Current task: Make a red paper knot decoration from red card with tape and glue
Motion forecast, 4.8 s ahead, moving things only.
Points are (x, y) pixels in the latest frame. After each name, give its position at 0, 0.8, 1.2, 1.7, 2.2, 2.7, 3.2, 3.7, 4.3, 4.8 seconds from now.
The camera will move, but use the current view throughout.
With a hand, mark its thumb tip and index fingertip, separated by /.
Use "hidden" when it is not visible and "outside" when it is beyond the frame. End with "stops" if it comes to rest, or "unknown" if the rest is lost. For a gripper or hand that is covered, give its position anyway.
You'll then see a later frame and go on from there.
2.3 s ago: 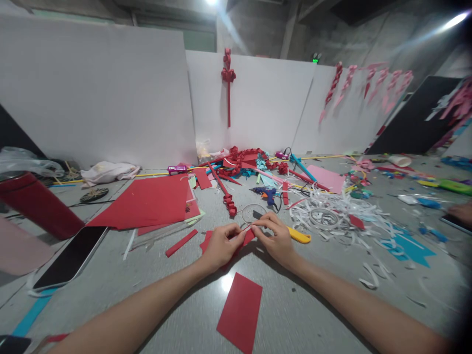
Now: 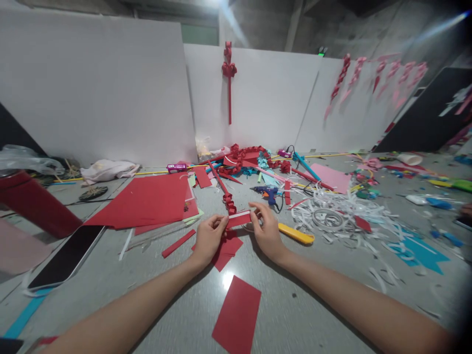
folded red paper strip: (239, 220) (234, 231) (235, 232) (236, 233) (236, 233) (237, 233) (236, 234) (236, 234) (237, 235) (238, 226)
left hand: (231, 217)/(230, 224) (238, 225)/(237, 230) (239, 226)/(240, 228) (238, 229)/(242, 231) (237, 231)/(239, 235) (236, 231)/(240, 233) (235, 232)/(239, 233) (236, 232)/(240, 234) (237, 231)/(238, 236) (235, 223)/(231, 226)
right hand: (253, 213)/(249, 207) (243, 228)/(238, 226) (243, 229)/(238, 226) (242, 229)/(239, 228) (241, 233)/(238, 232) (241, 234)/(236, 231) (241, 234)/(236, 231) (242, 235)/(236, 231) (242, 233)/(238, 234) (246, 226)/(244, 228)

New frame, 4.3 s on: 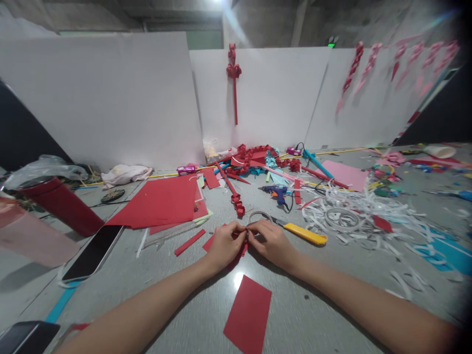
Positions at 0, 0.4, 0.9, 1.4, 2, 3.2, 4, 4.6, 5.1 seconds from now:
folded red paper strip: (246, 235) (246, 226) (243, 215) (251, 223) (250, 225) (249, 227) stops
left hand: (246, 231)/(247, 236) (243, 223)/(240, 226) (234, 215)/(229, 219) (239, 220)/(238, 220) (244, 223)/(243, 220) (253, 230)/(251, 226) (251, 228)/(251, 229) (249, 227)/(249, 231) (248, 231)/(250, 236)
right hand: (251, 233)/(246, 234) (255, 226)/(252, 228) (316, 188)/(318, 192) unknown

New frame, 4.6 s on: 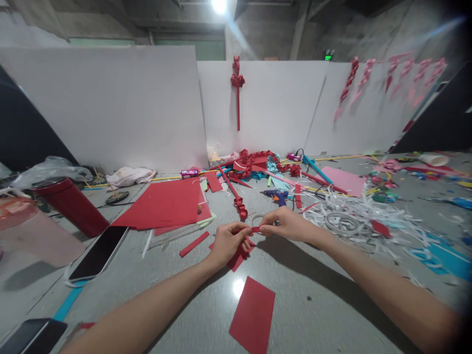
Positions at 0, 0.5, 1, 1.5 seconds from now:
left hand: (253, 228)/(253, 233) (252, 233)/(254, 238) (249, 227)/(250, 238) (256, 225)/(263, 233)
right hand: (260, 230)/(261, 235) (258, 233)/(258, 238) (271, 225)/(278, 234) unknown

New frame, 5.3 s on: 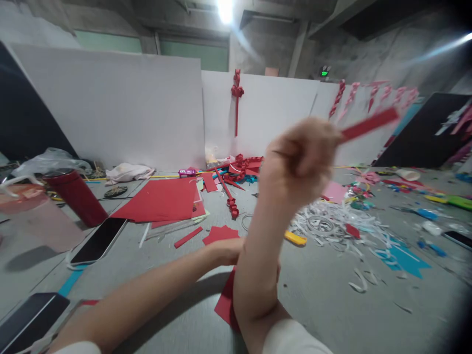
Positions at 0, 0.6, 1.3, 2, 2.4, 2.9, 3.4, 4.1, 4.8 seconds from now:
folded red paper strip: (367, 125) (198, 113) (125, 244) (228, 229) (228, 230) (227, 229) (249, 201) (242, 212) (239, 212)
left hand: (280, 249)/(276, 271) (263, 245)/(255, 252) (221, 201)/(221, 198) (224, 228)/(227, 223) (228, 228)/(229, 234) (224, 223)/(225, 237) (229, 211)/(231, 211) (232, 208)/(231, 213) (236, 208)/(234, 210)
right hand: (328, 130)/(314, 164) (188, 131)/(191, 150) (152, 238)/(165, 243) (234, 232)/(236, 236) (233, 233)/(233, 237) (233, 231)/(231, 235) (256, 211)/(251, 205) (256, 212)/(250, 212) (245, 216)/(242, 211)

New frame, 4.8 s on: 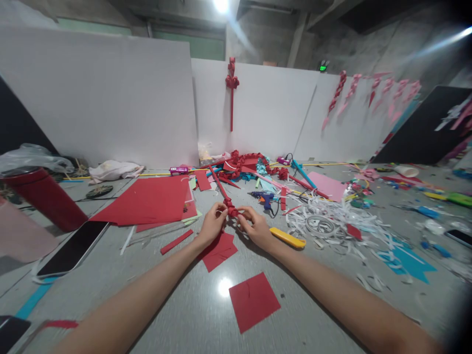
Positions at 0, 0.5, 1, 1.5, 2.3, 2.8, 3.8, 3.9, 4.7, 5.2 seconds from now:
folded red paper strip: (232, 213) (229, 214) (233, 213) (233, 212) (228, 211) (227, 210) (236, 231) stops
red paper knot decoration with stem: (227, 201) (225, 201) (228, 201) (227, 201) (221, 201) (218, 201) (233, 210) stops
blue hot glue gun: (265, 199) (265, 199) (265, 199) (265, 199) (260, 194) (263, 182) (273, 191) (274, 190) (270, 181) (271, 182)
left hand: (230, 209)/(228, 211) (232, 209)/(231, 211) (233, 216)/(240, 210) (236, 215)/(240, 209) (232, 210)/(227, 211) (231, 209)/(231, 215) (243, 196)/(243, 196) (250, 191)/(248, 188) (252, 182)/(251, 185) (261, 185)/(259, 187)
right hand: (239, 218)/(236, 212) (236, 219)/(233, 220) (235, 214)/(236, 220) (238, 209)/(237, 217) (261, 203)/(268, 208) (265, 191)/(268, 193) (270, 184)/(273, 196) stops

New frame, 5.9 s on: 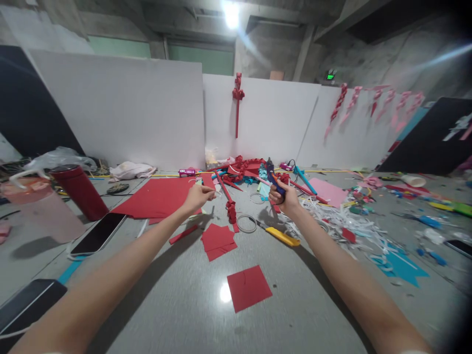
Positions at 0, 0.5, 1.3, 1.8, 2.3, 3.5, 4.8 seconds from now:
folded red paper strip: (236, 227) (236, 227) (236, 227) (236, 227) (236, 227) (231, 218) (242, 233)
red paper knot decoration with stem: (229, 203) (229, 203) (229, 203) (229, 203) (234, 198) (226, 191) (223, 195)
blue hot glue gun: (273, 179) (274, 178) (263, 187) (268, 189) (265, 190) (260, 192) (259, 192)
right hand: (279, 177)/(277, 190) (278, 177)/(279, 188) (262, 194)/(261, 196) (263, 199)/(265, 199) (263, 199)/(264, 199) (258, 201)/(258, 200) (258, 201)/(258, 202)

